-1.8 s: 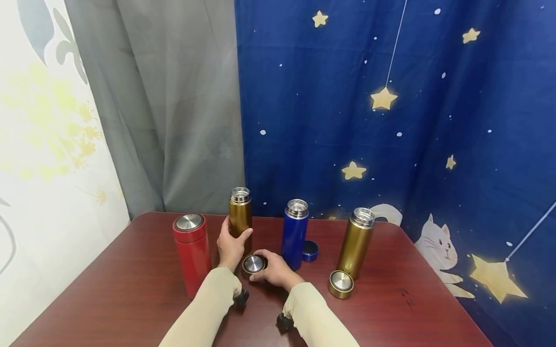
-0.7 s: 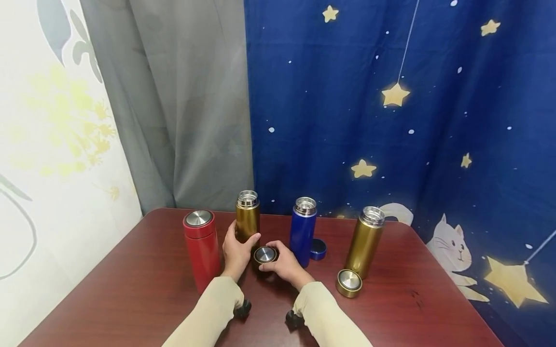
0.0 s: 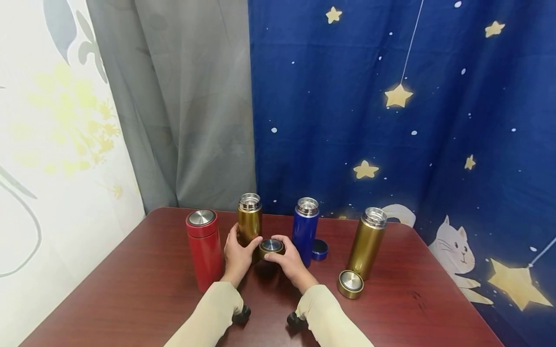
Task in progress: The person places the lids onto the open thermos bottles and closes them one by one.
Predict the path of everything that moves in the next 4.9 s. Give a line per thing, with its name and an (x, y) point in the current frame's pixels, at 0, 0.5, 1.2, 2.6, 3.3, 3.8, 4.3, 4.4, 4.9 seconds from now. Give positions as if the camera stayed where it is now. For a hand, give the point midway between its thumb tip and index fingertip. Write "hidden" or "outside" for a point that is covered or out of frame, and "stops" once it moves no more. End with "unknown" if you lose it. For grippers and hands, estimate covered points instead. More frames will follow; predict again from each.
gold thermos bottle: (250, 229) (251, 232) (252, 236) (254, 241) stops
gold lid with steel top: (272, 249) (275, 242) (274, 228) (264, 203) (256, 202) stops
left hand: (245, 230) (245, 231) (247, 235) (250, 238) stops
right hand: (264, 248) (268, 241) (269, 226) (260, 202) (250, 200) (244, 202) stops

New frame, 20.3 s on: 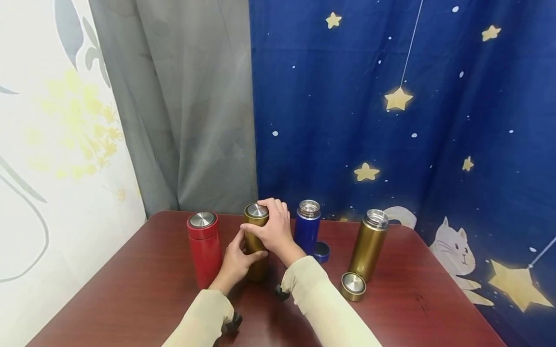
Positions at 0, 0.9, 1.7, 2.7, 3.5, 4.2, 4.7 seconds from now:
left hand: (255, 238) (254, 239) (255, 240) (255, 239) (255, 237) (250, 238) (244, 237)
right hand: (245, 215) (246, 217) (246, 216) (248, 215) (247, 214) (257, 215) (267, 231)

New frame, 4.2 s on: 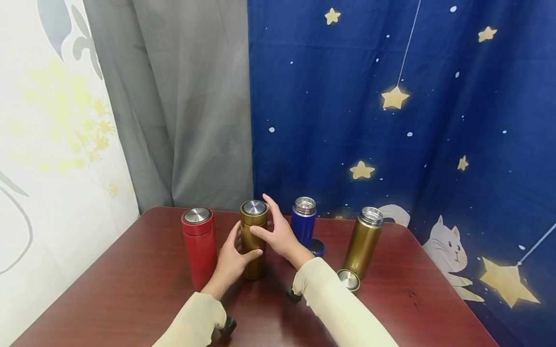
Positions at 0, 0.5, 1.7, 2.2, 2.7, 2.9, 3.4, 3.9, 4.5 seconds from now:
left hand: (245, 235) (239, 233) (260, 248) (278, 246) (283, 241) (286, 236) (292, 228) (296, 228) (294, 232)
right hand: (253, 212) (263, 228) (308, 251) (311, 254) (306, 246) (303, 249) (305, 252) stops

